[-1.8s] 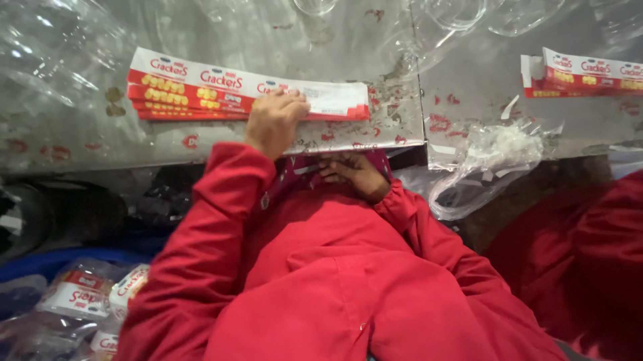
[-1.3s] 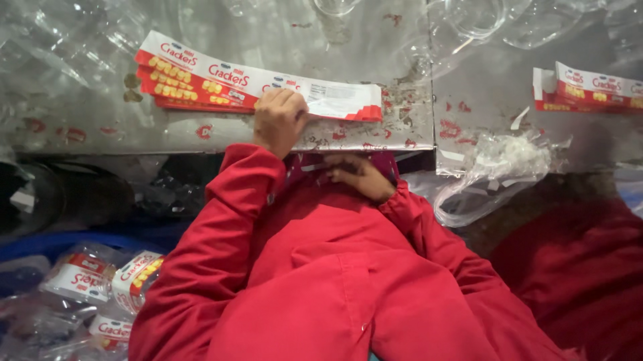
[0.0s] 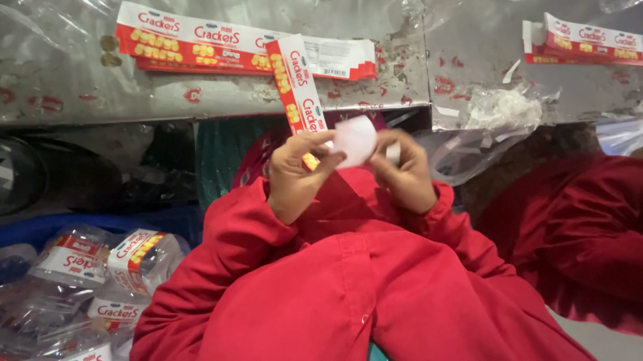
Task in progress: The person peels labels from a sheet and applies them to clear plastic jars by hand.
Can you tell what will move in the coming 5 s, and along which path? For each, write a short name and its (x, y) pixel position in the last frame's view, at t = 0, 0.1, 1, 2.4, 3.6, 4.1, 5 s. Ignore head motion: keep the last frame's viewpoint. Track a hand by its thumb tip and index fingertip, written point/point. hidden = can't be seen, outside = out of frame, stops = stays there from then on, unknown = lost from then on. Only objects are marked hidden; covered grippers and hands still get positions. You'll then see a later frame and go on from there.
red and white Crackers label: (309, 112) (322, 126) (331, 164) (326, 155) (335, 158) (382, 191) (459, 172)
clear plastic jar: hidden hidden hidden hidden hidden (352, 26) (309, 99)
left hand: (342, 160)/(336, 137) (356, 179)/(353, 160) (350, 181)/(349, 177) (342, 183)/(354, 161) (341, 164)/(344, 160) (357, 73)/(361, 22) (311, 91)/(299, 20)
right hand: (375, 156)/(373, 147) (385, 162)/(387, 153) (371, 178)/(373, 166) (354, 162)/(360, 149) (459, 137)/(482, 123) (391, 165)/(385, 153) (455, 148)/(457, 126)

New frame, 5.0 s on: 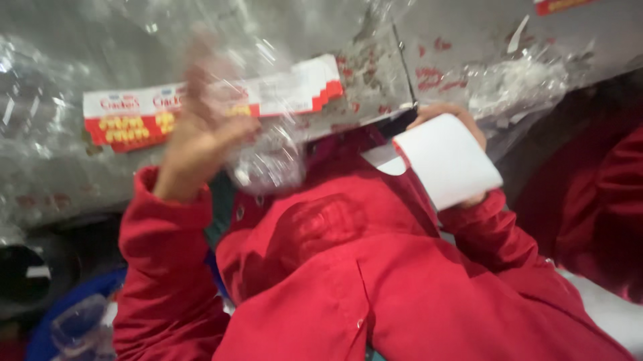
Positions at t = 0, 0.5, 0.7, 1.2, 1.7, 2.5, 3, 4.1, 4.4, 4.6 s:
red and white Crackers label: (444, 160) (343, 172) (333, 189) (318, 204) (311, 195) (315, 178) (331, 171) stops
clear plastic jar: (261, 135) (299, 201) (296, 206) (308, 197) (307, 206) (317, 169) (321, 176) stops
left hand: (258, 128)/(223, 61) (258, 184)/(261, 139) (228, 208)/(262, 146) (286, 213)/(261, 149) (262, 190)/(261, 184) (299, 210)/(282, 202) (320, 226)/(296, 204) (323, 215)/(301, 208) (326, 218)/(304, 211) (327, 219)/(303, 212)
right hand: (426, 142)/(425, 114) (373, 157)/(366, 147) (362, 177)/(352, 159) (349, 186)/(343, 177) (336, 226)/(362, 180) (331, 231)/(333, 220) (356, 185)/(356, 172) (357, 191)/(354, 184) (349, 173)/(353, 165) (349, 169)/(352, 162)

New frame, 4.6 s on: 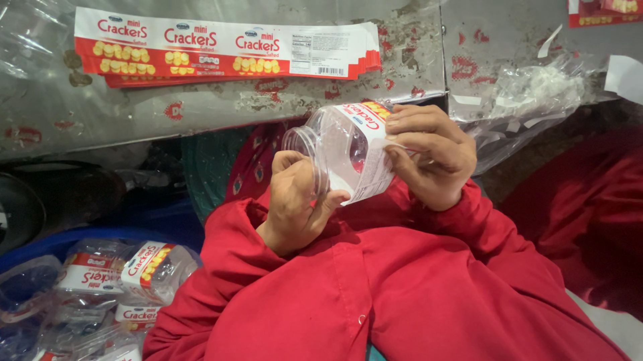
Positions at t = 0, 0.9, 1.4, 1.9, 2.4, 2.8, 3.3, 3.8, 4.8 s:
red and white Crackers label: (364, 148) (360, 148) (359, 147) (365, 153) (360, 157) (338, 175) outside hidden hidden
clear plastic jar: (352, 150) (347, 152) (346, 151) (348, 155) (343, 158) (322, 175) outside hidden hidden
red and white Crackers label: (226, 47) (226, 47) (226, 47) (226, 47) (226, 47) (226, 47) (226, 47) (226, 47) (230, 71)
left hand: (351, 195)/(326, 184) (346, 193)/(327, 180) (341, 190)/(320, 182) (341, 192)/(318, 188) (338, 191)/(311, 193) (319, 203)/(292, 207) (16, 273)/outside (21, 303)/outside (272, 87)/(270, 89)
right hand: (385, 147)/(394, 139) (381, 139)/(386, 130) (380, 132)/(381, 120) (405, 151)/(415, 113) (388, 152)/(376, 105) (352, 117)/(375, 44) (337, 109)/(348, 48) (326, 105)/(343, 41) (326, 99)/(324, 83)

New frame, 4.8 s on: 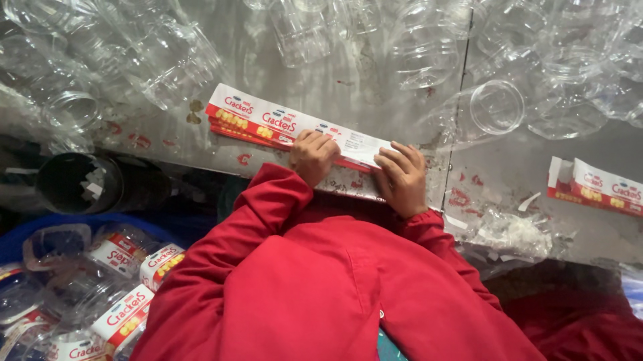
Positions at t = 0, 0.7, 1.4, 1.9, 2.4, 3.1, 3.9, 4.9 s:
red and white Crackers label: (306, 132) (320, 162) (334, 148) (349, 148) (369, 162) (374, 181) (348, 201) (526, 182)
left hand: (337, 150)/(335, 151) (365, 179)/(367, 172) (372, 190)/(379, 178) (359, 173)/(363, 165) (322, 142)/(334, 157) (373, 175)/(377, 164) (362, 181)/(363, 185) (128, 111)/(113, 124)
right hand: (375, 169)/(378, 157) (376, 186)/(385, 160) (367, 193)/(366, 194) (370, 191)/(373, 190) (368, 208)/(367, 204) (411, 194)/(416, 173) (364, 208)/(362, 206) (547, 200)/(547, 192)

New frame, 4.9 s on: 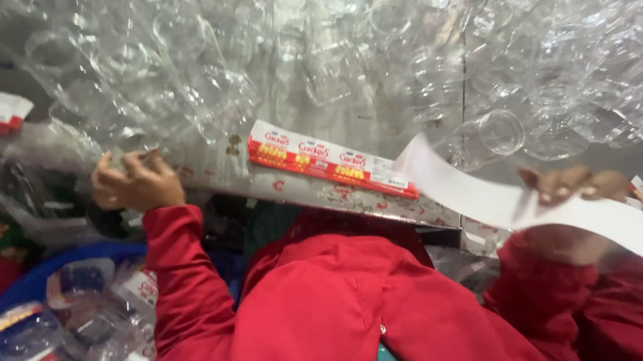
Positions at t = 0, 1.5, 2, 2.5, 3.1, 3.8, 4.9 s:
red and white Crackers label: (517, 204) (392, 197) (399, 215) (391, 203) (449, 174) (416, 163) (427, 189)
clear plastic jar: (219, 103) (381, 210) (381, 210) (370, 216) (454, 179) (407, 171) (421, 193)
left hand: (159, 145)/(145, 156) (321, 174)/(364, 172) (355, 212)/(365, 174) (334, 193)/(335, 194) (364, 228)/(344, 204) (363, 203)/(352, 194) (376, 231)/(362, 216)
right hand: (536, 217)/(535, 209) (388, 202)/(384, 190) (400, 222)/(399, 217) (390, 228)/(417, 186) (420, 216)/(484, 210) (398, 214)/(415, 215) (418, 206)/(430, 205)

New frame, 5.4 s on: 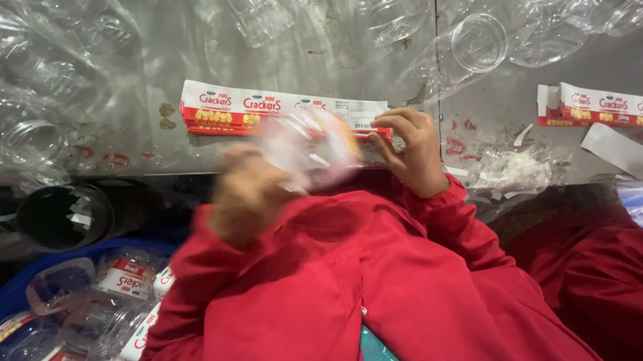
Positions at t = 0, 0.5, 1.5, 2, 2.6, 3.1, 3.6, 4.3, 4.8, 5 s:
red and white Crackers label: (321, 148) (68, 93) (94, 98) stops
clear plastic jar: (309, 150) (63, 93) (70, 92) stops
red and white Crackers label: (281, 108) (281, 108) (282, 141) (271, 138) (285, 155) (254, 82) (313, 233) (351, 178) (344, 178) (342, 168)
left hand: (293, 192)/(279, 185) (177, 101)/(141, 75) (336, 162)/(328, 147) (326, 159)/(327, 146) (264, 147)/(273, 143) (261, 141)/(251, 127) (271, 276)/(273, 257) (351, 174)/(352, 155) stops
right hand: (375, 136)/(380, 121) (358, 141)/(367, 103) (369, 144)/(366, 125) (338, 172)/(336, 167) (345, 169)/(346, 163) (490, 129)/(505, 116) (368, 219)/(357, 207) (362, 188)/(361, 177) (351, 185)/(353, 179) (352, 183)/(352, 177)

